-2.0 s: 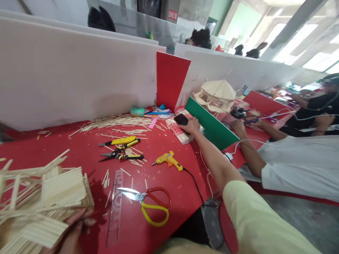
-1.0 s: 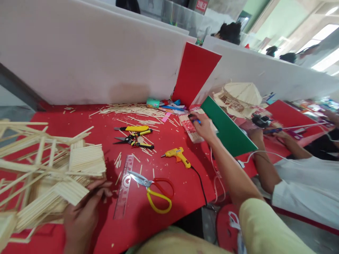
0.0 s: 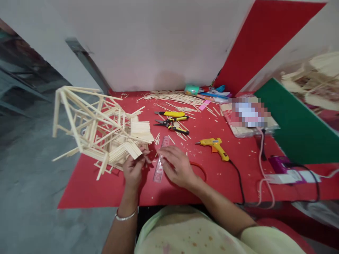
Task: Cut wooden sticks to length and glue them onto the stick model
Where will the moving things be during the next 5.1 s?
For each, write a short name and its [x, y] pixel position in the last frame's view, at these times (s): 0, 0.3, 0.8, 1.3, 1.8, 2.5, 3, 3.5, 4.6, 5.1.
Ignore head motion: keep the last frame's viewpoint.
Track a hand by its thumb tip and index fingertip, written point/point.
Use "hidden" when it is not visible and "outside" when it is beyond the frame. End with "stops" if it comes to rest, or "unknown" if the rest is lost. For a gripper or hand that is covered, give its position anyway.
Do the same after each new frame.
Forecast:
left hand: [145, 158]/[142, 148] [144, 158]/[142, 148] [144, 159]/[142, 149] [144, 159]/[142, 149] [145, 160]/[142, 149] [145, 160]/[143, 150] [146, 160]/[143, 150] [146, 160]/[144, 150] [143, 161]/[141, 155] unknown
right hand: [164, 161]/[156, 151] [159, 158]/[152, 146] [157, 163]/[150, 150] [157, 164]/[149, 151] [157, 166]/[148, 153] [156, 166]/[146, 155] [155, 167]/[145, 156] [155, 167]/[145, 157] [152, 172]/[144, 156] unknown

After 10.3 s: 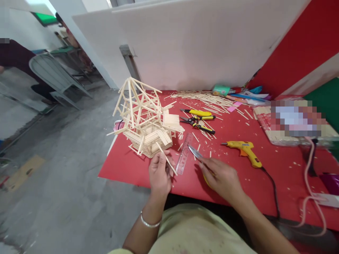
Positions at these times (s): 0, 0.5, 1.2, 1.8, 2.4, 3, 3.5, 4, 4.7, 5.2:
wooden stick: [167, 158] [159, 155] [157, 154] [162, 155] [163, 150] [163, 148] [165, 149] stops
left hand: [164, 153]/[168, 153] [160, 155]/[162, 152] [160, 153]/[160, 152] [161, 151]/[164, 153] [164, 149]/[164, 153] [165, 148]/[167, 151] [166, 147]/[168, 152] stops
right hand: [203, 166]/[199, 161] [216, 175]/[210, 162] [216, 175]/[210, 161] [213, 175]/[206, 162] [210, 168]/[209, 161] [172, 163]/[169, 170] [172, 161]/[171, 170] [172, 160]/[170, 167] stops

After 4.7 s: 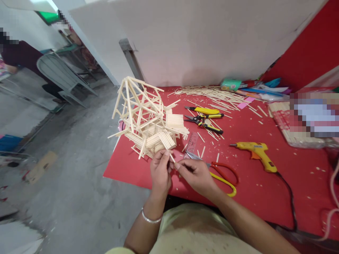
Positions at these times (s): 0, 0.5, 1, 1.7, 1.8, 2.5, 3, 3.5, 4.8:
wooden stick: [169, 153] [169, 153] [169, 153] [169, 153] [169, 153] [169, 153] [169, 153] [167, 157] [195, 158]
black and yellow snips: [202, 121] [202, 121] [202, 121] [202, 121] [202, 121] [202, 121] [202, 121] [202, 121] [217, 119]
left hand: [170, 150]/[171, 152] [170, 150]/[171, 153] [169, 150]/[171, 153] [169, 150]/[171, 153] [169, 150]/[171, 153] [169, 150]/[171, 153] [169, 150]/[170, 153] [167, 158]/[169, 158] [196, 162]/[200, 164]
right hand: [176, 165]/[174, 172] [176, 165]/[173, 171] [176, 165]/[173, 171] [175, 165]/[173, 171] [175, 165]/[173, 171] [175, 165]/[173, 171] [175, 165]/[173, 171] [186, 173]/[184, 179] [228, 129]/[229, 117]

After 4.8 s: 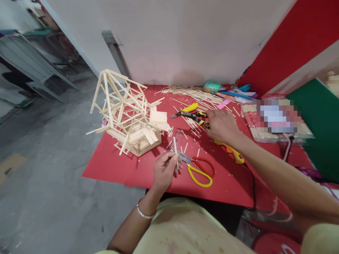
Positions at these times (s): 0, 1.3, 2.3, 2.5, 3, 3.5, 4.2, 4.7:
wooden stick: [176, 152] [192, 159] [168, 155] [169, 157] [164, 161] [161, 161] [160, 155] [156, 170]
black and yellow snips: [197, 117] [200, 168] [217, 167] stops
left hand: [177, 156]/[180, 158] [190, 169]/[191, 175] [166, 164]/[169, 163] [167, 166]/[170, 166] [162, 169]/[164, 175] [158, 170]/[160, 169] [159, 160]/[160, 163] [151, 177]/[154, 176]
right hand: [207, 127]/[208, 116] [209, 176]/[200, 161] [217, 175]/[228, 166] [216, 175]/[228, 165] [180, 174]/[176, 171] [180, 163]/[175, 160] [176, 168]/[176, 162] [174, 180]/[166, 175]

